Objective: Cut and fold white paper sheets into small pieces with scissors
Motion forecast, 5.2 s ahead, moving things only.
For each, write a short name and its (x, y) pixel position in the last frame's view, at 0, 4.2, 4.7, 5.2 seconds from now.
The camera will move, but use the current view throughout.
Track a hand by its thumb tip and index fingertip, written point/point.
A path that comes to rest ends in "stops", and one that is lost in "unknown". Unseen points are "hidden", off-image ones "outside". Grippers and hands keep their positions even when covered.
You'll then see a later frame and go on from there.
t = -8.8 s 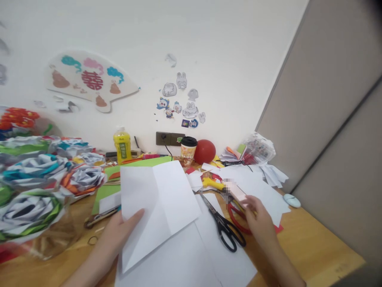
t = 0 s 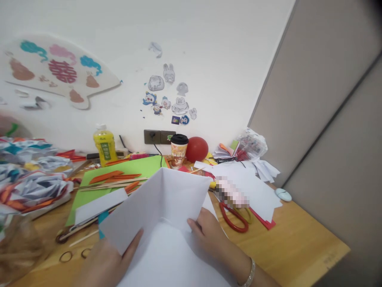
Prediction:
creased white paper sheet: (156, 203) (139, 195) stops
left hand: (137, 232)/(140, 226) (129, 219)/(133, 237) (129, 224)/(135, 243) (130, 224)/(135, 245)

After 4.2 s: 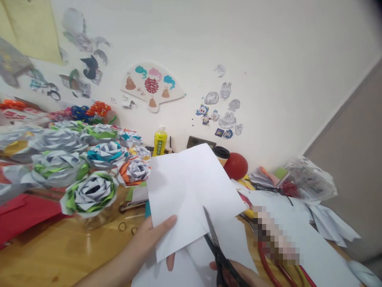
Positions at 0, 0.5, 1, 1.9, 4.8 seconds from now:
creased white paper sheet: (188, 195) (190, 198) (191, 198) (191, 199) (202, 177)
black-handled scissors: hidden hidden (221, 253) (222, 253) (232, 243)
left hand: (178, 215)/(178, 235) (179, 220)/(179, 242) (180, 221)/(181, 244) (182, 223)/(183, 245) (199, 210)/(192, 245)

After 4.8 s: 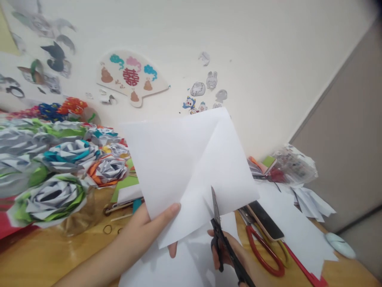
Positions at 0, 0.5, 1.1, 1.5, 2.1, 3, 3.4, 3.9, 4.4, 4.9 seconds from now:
creased white paper sheet: (185, 171) (181, 171) (180, 172) (179, 173) (186, 183) (189, 191) (189, 191) (183, 205) (183, 210) (183, 211)
black-handled scissors: (219, 234) (215, 230) (215, 229) (216, 230) (220, 236) (226, 241) (227, 242) (224, 252) (228, 260) (229, 261)
left hand: (182, 205)/(175, 241) (180, 206)/(173, 240) (178, 205)/(173, 236) (179, 206)/(176, 225) (183, 211)/(182, 230) (188, 219)/(185, 240) (189, 222)/(186, 232) (170, 195)/(165, 192) (171, 198)/(166, 196) (170, 199)/(165, 195)
right hand: outside/(208, 234) (234, 280)/(209, 239) (225, 279)/(210, 242) (230, 276)/(209, 242) (229, 274)/(209, 242) (228, 268)/(226, 278) (225, 269)/(225, 274) (224, 270)/(220, 275) (222, 273)/(221, 276) (221, 271)/(214, 267)

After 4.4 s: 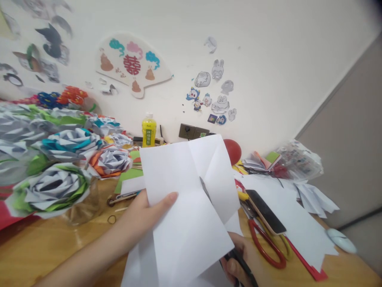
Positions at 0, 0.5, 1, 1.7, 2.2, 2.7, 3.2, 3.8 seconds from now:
creased white paper sheet: (187, 203) (187, 204) (189, 207) (182, 208) (194, 220) (196, 224) stops
black-handled scissors: (233, 254) (233, 254) (237, 256) (225, 233) (226, 230) (229, 237) (231, 244) (231, 246)
left hand: (175, 191)/(169, 189) (174, 191)/(169, 188) (177, 196)/(171, 194) (178, 190)/(173, 188) (190, 208)/(184, 207) (191, 212)/(186, 211) stops
right hand: (228, 266)/(225, 268) (226, 264)/(218, 259) (225, 258)/(226, 267) (246, 258)/(216, 242) (229, 245)/(207, 247) unknown

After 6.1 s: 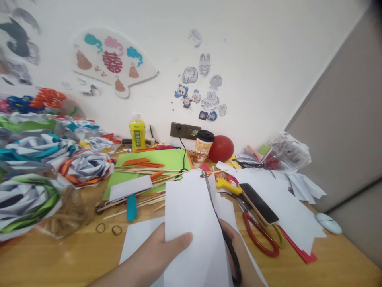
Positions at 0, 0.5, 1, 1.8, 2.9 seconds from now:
creased white paper sheet: (193, 231) (194, 232) (186, 222) (164, 231) (166, 226)
black-handled scissors: (223, 231) (224, 233) (237, 234) (253, 235) (253, 235)
white paper half-sheet: hidden hidden (206, 193) (206, 215) (200, 191)
left hand: (195, 228)/(194, 226) (195, 230)/(195, 228) (183, 212)/(184, 210) (166, 210)/(167, 210) (165, 210)/(166, 208)

